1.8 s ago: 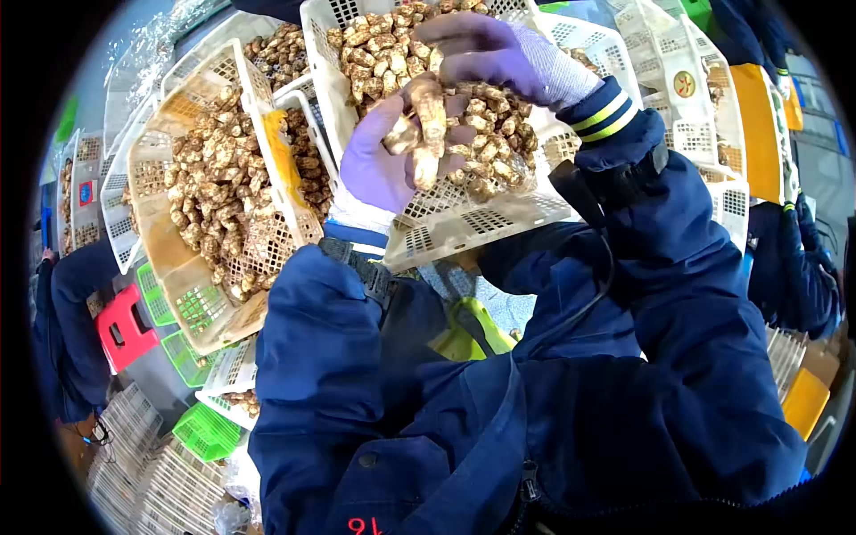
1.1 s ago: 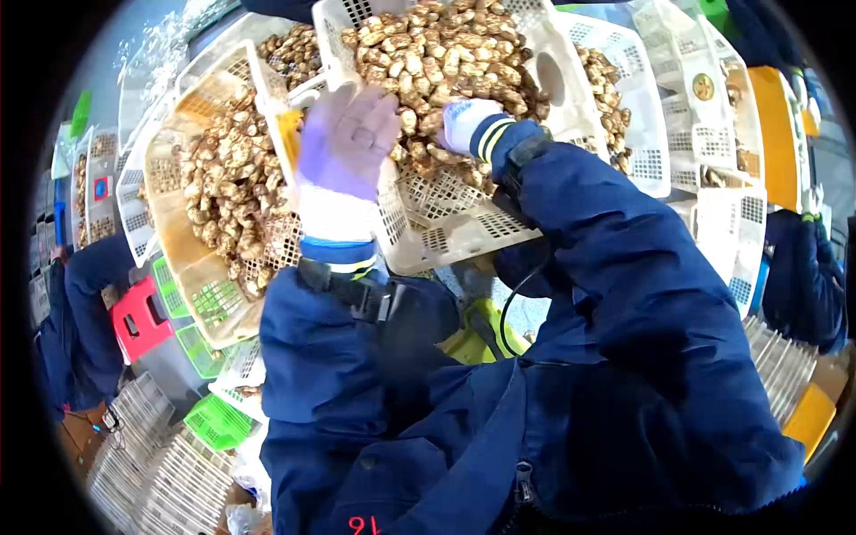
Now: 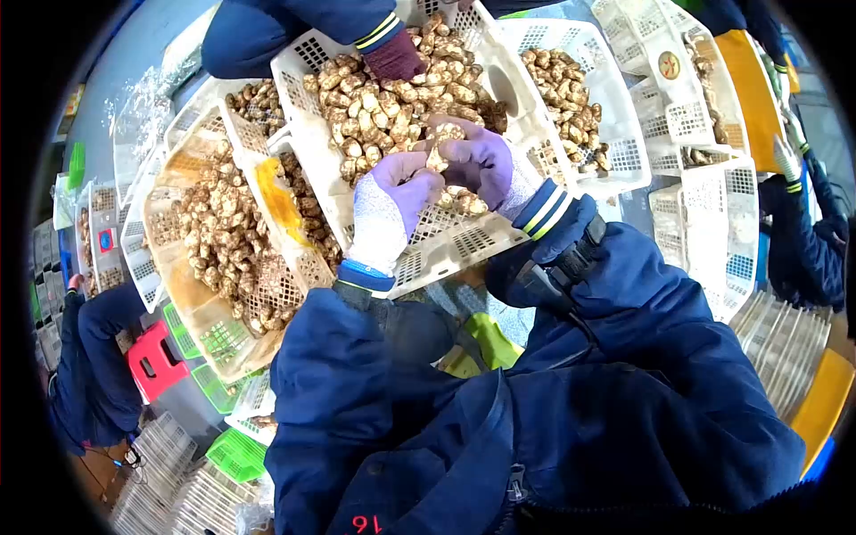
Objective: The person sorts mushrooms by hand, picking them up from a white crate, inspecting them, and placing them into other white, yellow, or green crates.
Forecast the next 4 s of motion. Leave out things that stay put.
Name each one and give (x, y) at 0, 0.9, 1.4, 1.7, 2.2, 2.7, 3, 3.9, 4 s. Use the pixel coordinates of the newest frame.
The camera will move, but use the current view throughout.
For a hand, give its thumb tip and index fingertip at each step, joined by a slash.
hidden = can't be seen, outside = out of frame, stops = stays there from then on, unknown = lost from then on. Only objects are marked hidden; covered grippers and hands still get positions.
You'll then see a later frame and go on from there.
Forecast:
handful of pale brown mushrooms: hidden hidden hidden (370, 206) (365, 207) (324, 189) hidden hidden hidden
left hand: (428, 174)/(430, 160) (412, 179)/(419, 173) (371, 170)/(384, 170) (343, 158)/(375, 162) (340, 165)/(366, 161) (306, 156)/(328, 145) (206, 210)/(246, 173) (249, 169)/(277, 150) (247, 171)/(276, 151)
right hand: (445, 147)/(431, 121) (480, 114)/(478, 109) (392, 107)/(394, 79) (368, 145)/(353, 116) (381, 120)/(390, 93) (404, 90)/(385, 66) (447, 103)/(437, 87) (374, 144)/(383, 128) (380, 148)/(389, 135)

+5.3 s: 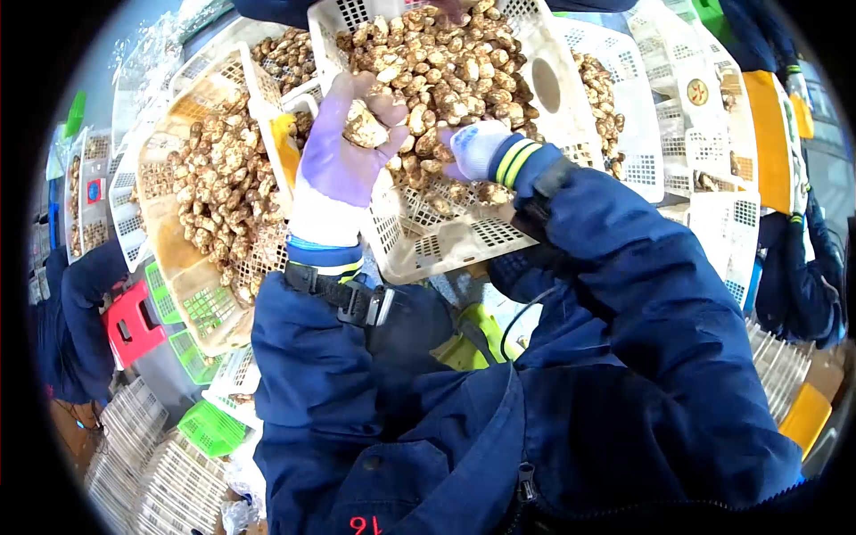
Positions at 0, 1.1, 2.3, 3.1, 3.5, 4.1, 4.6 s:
handful of pale brown mushrooms: (362, 124) (338, 165) hidden hidden hidden hidden hidden
thick pale mushroom: hidden hidden hidden hidden (446, 151) (495, 115) (549, 111)
left hand: (348, 103)/(368, 83) (348, 150)/(350, 128) (250, 124)/(266, 103) (254, 115)/(272, 97) (416, 151)/(429, 115) (499, 153)/(488, 88) (516, 129)/(511, 84)
right hand: (448, 168)/(451, 142) (435, 150)/(433, 129) (438, 182)/(436, 179) (418, 197)/(399, 194) (485, 178)/(425, 128) (498, 134)/(482, 128) (559, 146)/(545, 140)

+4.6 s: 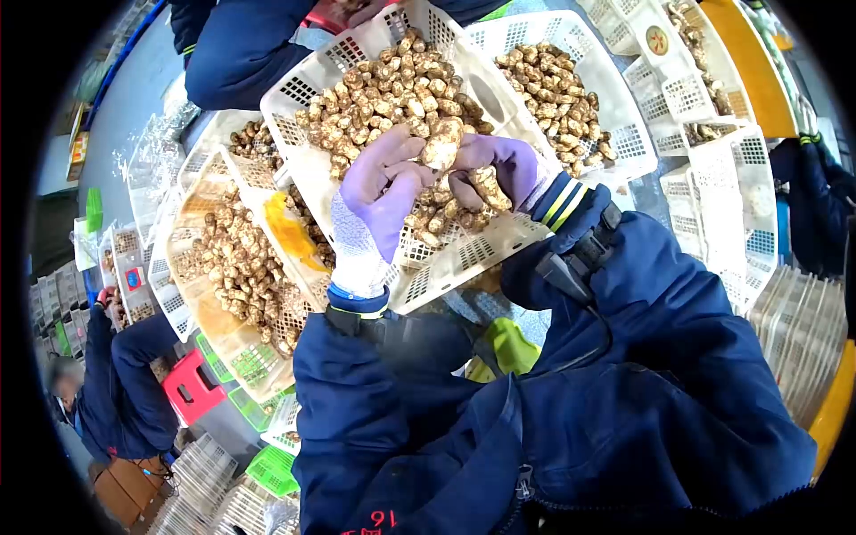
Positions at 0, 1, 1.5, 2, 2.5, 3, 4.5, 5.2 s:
handful of pale brown mushrooms: hidden hidden (284, 217) (296, 202) (318, 220) (319, 203) (314, 209) (256, 231)
left hand: (412, 175)/(402, 134) (369, 179)/(377, 159) (300, 207)/(272, 195) (282, 207)/(282, 184) (317, 203)/(311, 176) (287, 187)/(317, 167) (263, 197)/(306, 156) (229, 227)/(240, 213)
right hand: (471, 168)/(458, 167) (410, 148)/(398, 132) (397, 171)/(393, 157) (441, 102)/(438, 109) (412, 169)/(403, 162) (461, 83)/(463, 67) (409, 109)/(393, 107) (411, 149)/(395, 132)

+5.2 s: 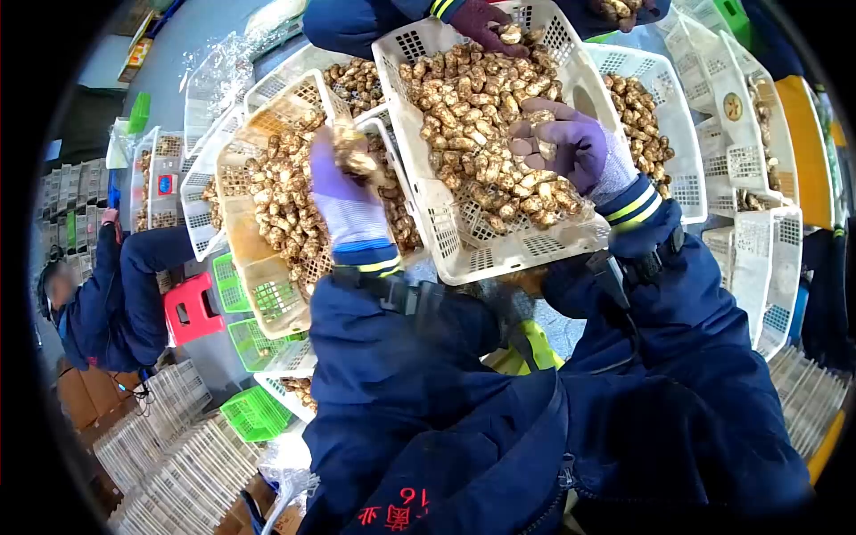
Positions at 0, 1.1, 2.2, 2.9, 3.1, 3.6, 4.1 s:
handful of pale brown mushrooms: hidden hidden hidden hidden (486, 193) (479, 153) (480, 157)
left hand: (330, 136)/(341, 129) (434, 132)/(455, 127) (479, 162)/(484, 164) (469, 158)/(480, 160) (476, 164)/(484, 161) (469, 158)/(471, 129) (470, 160)/(473, 128)
right hand: (547, 126)/(527, 108) (540, 114)/(535, 96) (539, 133)/(541, 124) (503, 142)/(507, 130) (499, 149)/(498, 133) (530, 122)/(517, 106) (562, 134)/(557, 139)

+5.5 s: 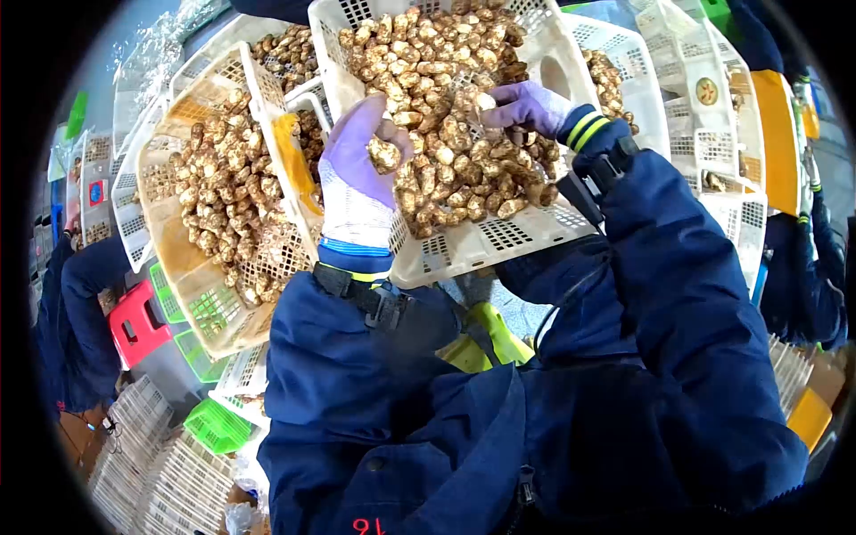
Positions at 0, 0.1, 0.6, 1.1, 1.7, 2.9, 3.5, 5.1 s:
handful of pale brown mushrooms: (384, 154) (387, 154) (431, 180) (374, 157) (373, 162) (372, 152) (187, 198) hidden
small pale mushroom: (484, 104) (508, 110) hidden hidden hidden hidden hidden hidden
left hand: (384, 120)/(387, 94) (391, 129)/(389, 95) (430, 140)/(452, 109) (366, 128)/(376, 103) (358, 125)/(373, 108) (345, 125)/(376, 90) (153, 237)/(184, 172) (282, 129)/(321, 92)
right hand: (494, 116)/(483, 109) (520, 119)/(496, 119) (552, 104)/(520, 76) (515, 152)/(506, 142) (472, 153)/(476, 146) (453, 101)/(433, 75) (385, 92)/(349, 71) (393, 142)/(413, 130)

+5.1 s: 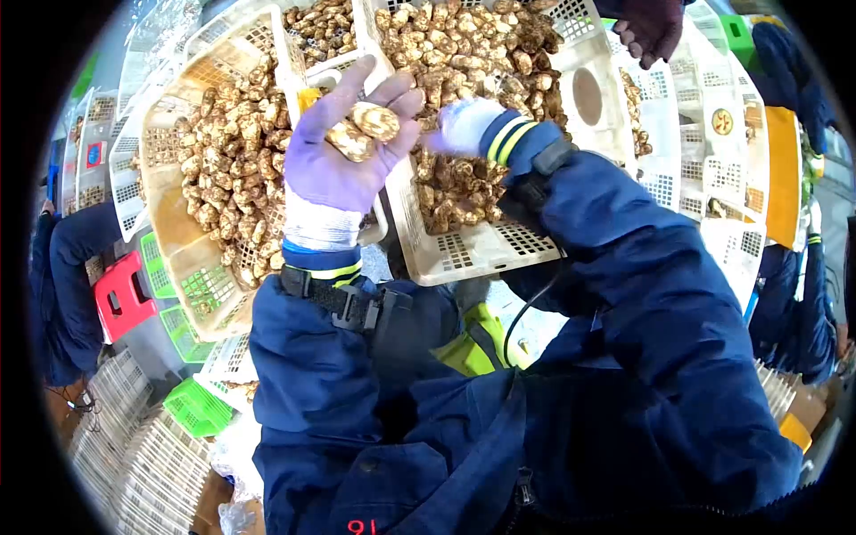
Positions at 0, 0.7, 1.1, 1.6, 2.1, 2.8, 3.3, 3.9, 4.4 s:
handful of pale brown mushrooms: (361, 130) (334, 127) (365, 132) (183, 157) hidden hidden hidden hidden hidden
left hand: (326, 97)/(371, 66) (317, 98)/(338, 77) (379, 122)/(363, 73) (148, 190)/(190, 119) (196, 135)/(240, 92) (248, 98)/(289, 69) (507, 188)/(477, 150) (510, 107)/(515, 97) (555, 154)/(549, 138)
right hand: (425, 132)/(444, 122) (426, 74)/(425, 61) (445, 66)/(425, 37) (422, 163)/(422, 142) (467, 94)/(450, 81) (604, 167)/(598, 161) (558, 309)/(550, 295) (580, 307)/(560, 302) (582, 297)/(568, 282)

